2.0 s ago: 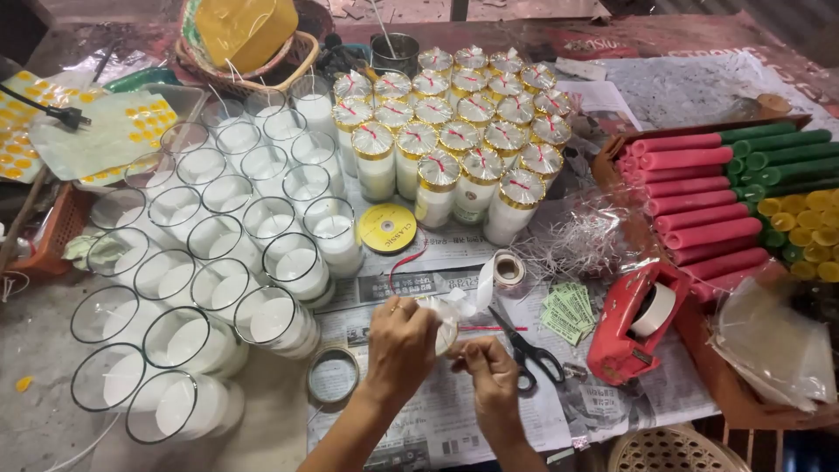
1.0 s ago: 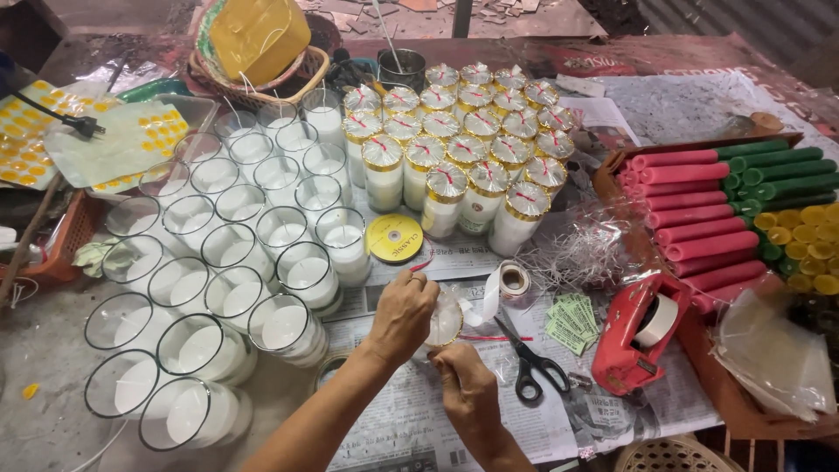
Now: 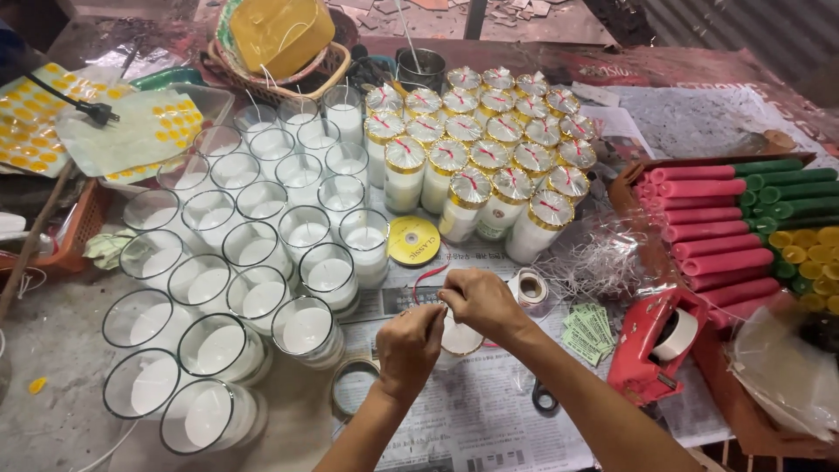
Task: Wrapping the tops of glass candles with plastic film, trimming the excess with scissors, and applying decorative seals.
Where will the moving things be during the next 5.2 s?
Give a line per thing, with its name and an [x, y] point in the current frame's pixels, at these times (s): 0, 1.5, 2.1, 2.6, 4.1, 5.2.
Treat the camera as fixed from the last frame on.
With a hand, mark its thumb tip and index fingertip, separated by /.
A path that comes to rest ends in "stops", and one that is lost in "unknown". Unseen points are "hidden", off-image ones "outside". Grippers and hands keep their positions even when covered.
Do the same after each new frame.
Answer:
black-handled scissors: [543, 396] [543, 396] [540, 368] [544, 361] [469, 365] [513, 390]
left hand: [444, 311]/[444, 314] [451, 353]/[443, 363] [431, 312]/[427, 317] [443, 294]/[435, 297] [439, 326]/[436, 331] [429, 326]/[427, 283]
right hand: [439, 293]/[448, 300] [464, 280]/[462, 290] [552, 393]/[556, 375] [563, 392]/[565, 387] [483, 382]/[451, 365] [530, 334]/[531, 333]

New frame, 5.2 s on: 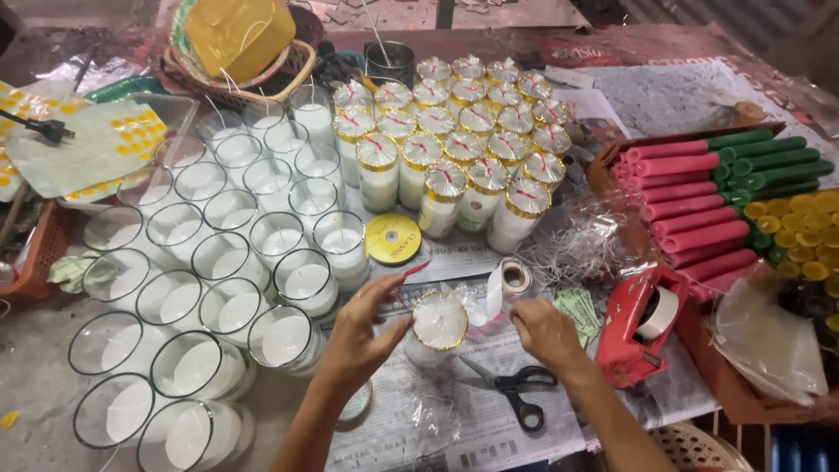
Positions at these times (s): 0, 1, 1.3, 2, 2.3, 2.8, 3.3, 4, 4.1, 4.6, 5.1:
short red ribbon piece: [498, 319] [439, 317] [452, 323] [435, 292] [431, 291] [432, 279] [436, 285] [439, 288] [440, 286] [434, 273] [445, 301]
left hand: [412, 321]/[406, 278] [430, 318]/[426, 320] [433, 316]/[436, 303] [430, 310]/[425, 299] [428, 272]/[427, 266] [432, 295]/[426, 296] [434, 306]/[431, 297] [435, 298]/[432, 301] [434, 298]/[431, 305] [425, 305]/[432, 318] [457, 332]/[436, 286]
right hand: [517, 319]/[518, 318] [453, 316]/[455, 317] [471, 322]/[469, 329] [437, 288]/[437, 287] [439, 299]/[434, 299] [438, 295]/[435, 296] [443, 300]/[441, 293] [441, 297]/[434, 290] [440, 294]/[436, 286] [439, 277]/[439, 279] [463, 287]/[461, 279]

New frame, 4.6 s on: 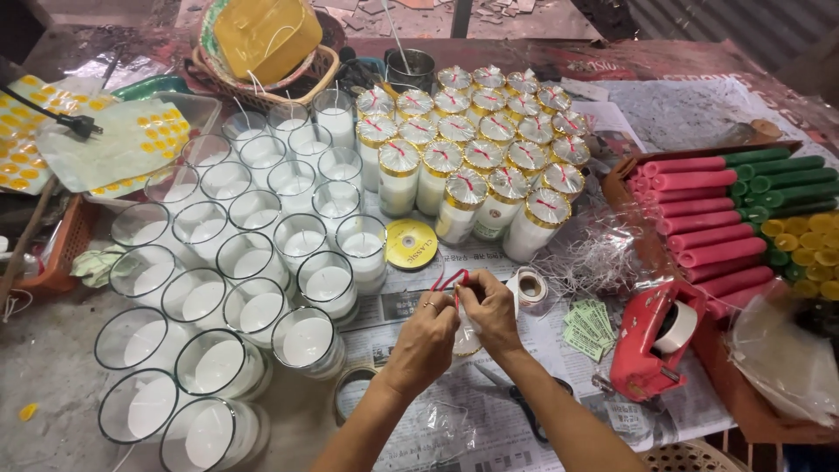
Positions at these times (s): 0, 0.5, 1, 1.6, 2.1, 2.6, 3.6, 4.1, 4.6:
wrapped glass candle with gold rim: [464, 338] [464, 338] [464, 338] [464, 338] [464, 338] [464, 338] [464, 338] [465, 331] [468, 318]
black-handled scissors: [519, 395] [519, 395] [522, 393] [501, 394] [480, 362] [566, 357] [544, 323] [522, 370] [546, 382]
short red ribbon piece: [455, 283] [465, 312] [465, 312] [462, 315] [460, 315] [471, 314] [474, 321] [469, 316] [475, 309]
left hand: [445, 314]/[451, 328] [477, 342]/[457, 296] [505, 352]/[461, 292] [451, 312]/[447, 317] [449, 312]/[443, 324] [482, 314]/[478, 293] [491, 302]/[485, 311] [472, 380]/[439, 301] [474, 338]/[449, 298]
right hand: [458, 287]/[458, 290] [481, 298]/[479, 290] [545, 411]/[531, 390] [510, 409]/[488, 399] [485, 369]/[471, 366] [564, 381]/[557, 345] [553, 349]/[537, 317] [540, 384]/[535, 377] [448, 339]/[477, 271]

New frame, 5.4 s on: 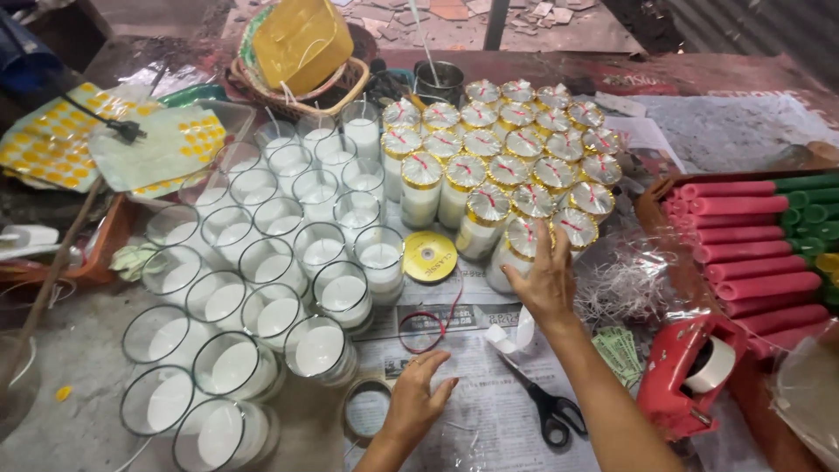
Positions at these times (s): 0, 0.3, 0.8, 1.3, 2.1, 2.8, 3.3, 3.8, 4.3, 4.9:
black-handled scissors: [544, 403] [544, 403] [539, 404] [557, 416] stops
open glass candle with white wax: [321, 351] [321, 351] [334, 356] [480, 371] [478, 361] stops
small green paper label: hidden hidden hidden hidden [610, 344] [559, 390] [567, 390] [566, 392] [553, 391] [539, 396]
small green paper label: hidden hidden hidden hidden hidden hidden hidden hidden [571, 375] [583, 359]
left hand: [454, 379]/[447, 354] [352, 404]/[314, 390] [370, 363]/[304, 351] [496, 403]/[463, 345] [428, 384]/[416, 349] [553, 398]/[551, 384] [554, 389]/[560, 395] [550, 385]/[558, 386] [537, 386]/[542, 386] [519, 394]/[523, 394]
right hand: [503, 268]/[539, 219] [483, 356]/[495, 322] [551, 424]/[550, 404] [607, 394]/[607, 378] [606, 366]/[612, 372] [562, 399]/[556, 387] [570, 385]/[569, 390] [568, 384]/[571, 390] [580, 379]/[578, 378] [549, 404]/[551, 403]

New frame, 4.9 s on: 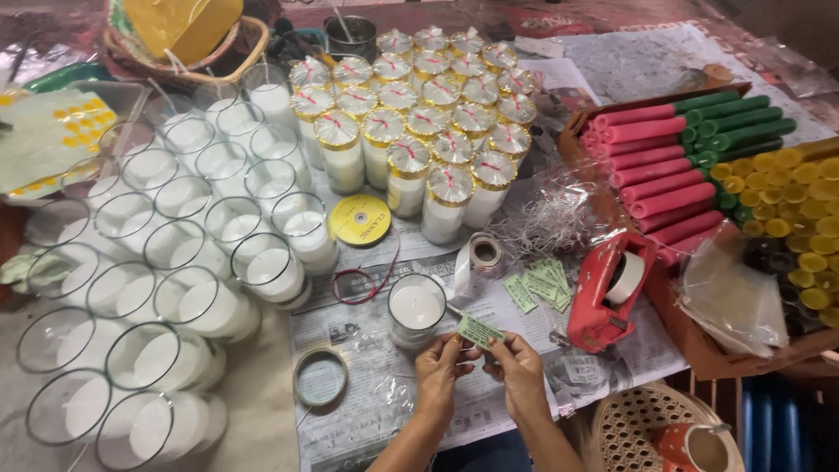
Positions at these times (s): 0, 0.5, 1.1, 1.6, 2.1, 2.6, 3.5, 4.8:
open glass candle with white wax: [416, 311] [416, 311] [416, 311] [416, 311] [418, 305] [411, 337] stops
small green paper label: [480, 333] [503, 336] [493, 349] [495, 349] [496, 366] [462, 354] [421, 357] [415, 364]
clear plastic film scrap: [396, 393] [396, 393] [392, 457] hidden hidden hidden hidden hidden
left hand: [460, 335]/[465, 335] [360, 358]/[362, 348] [405, 428]/[409, 416] outside [441, 334]/[392, 288] [404, 353]/[421, 320] [419, 367]/[407, 312] [415, 372]/[403, 321]
right hand: [490, 339]/[492, 338] [514, 344]/[518, 341] [504, 357]/[506, 355] [503, 357]/[506, 355] [505, 370]/[512, 367] [479, 357]/[476, 353] [435, 356]/[443, 366] [619, 321]/[616, 320]

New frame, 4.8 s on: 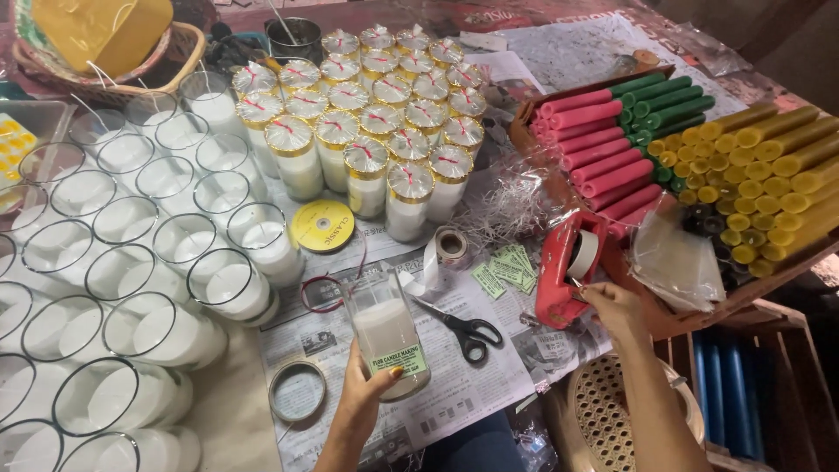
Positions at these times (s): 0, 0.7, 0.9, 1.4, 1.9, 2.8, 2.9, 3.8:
open glass candle with white wax: [387, 333] [395, 332] [389, 332] [385, 338] [383, 333] [377, 335] [375, 336] [365, 326]
small green paper label: [397, 362] [402, 359] [398, 360] [391, 368] [394, 363] [409, 349] [409, 350] [402, 331]
left hand: [399, 369]/[381, 321] [404, 365]/[384, 318] [400, 368]/[377, 320] [392, 378]/[374, 325] [378, 368]/[378, 321] [394, 374]/[373, 327] [396, 374]/[376, 324] [397, 358]/[358, 319]
right hand: [584, 295]/[581, 294] [489, 332]/[485, 337] [437, 346]/[443, 362] [406, 363]/[424, 355] [424, 379]/[418, 321] [587, 297]/[585, 296] [585, 296]/[583, 296] [438, 361]/[431, 375]

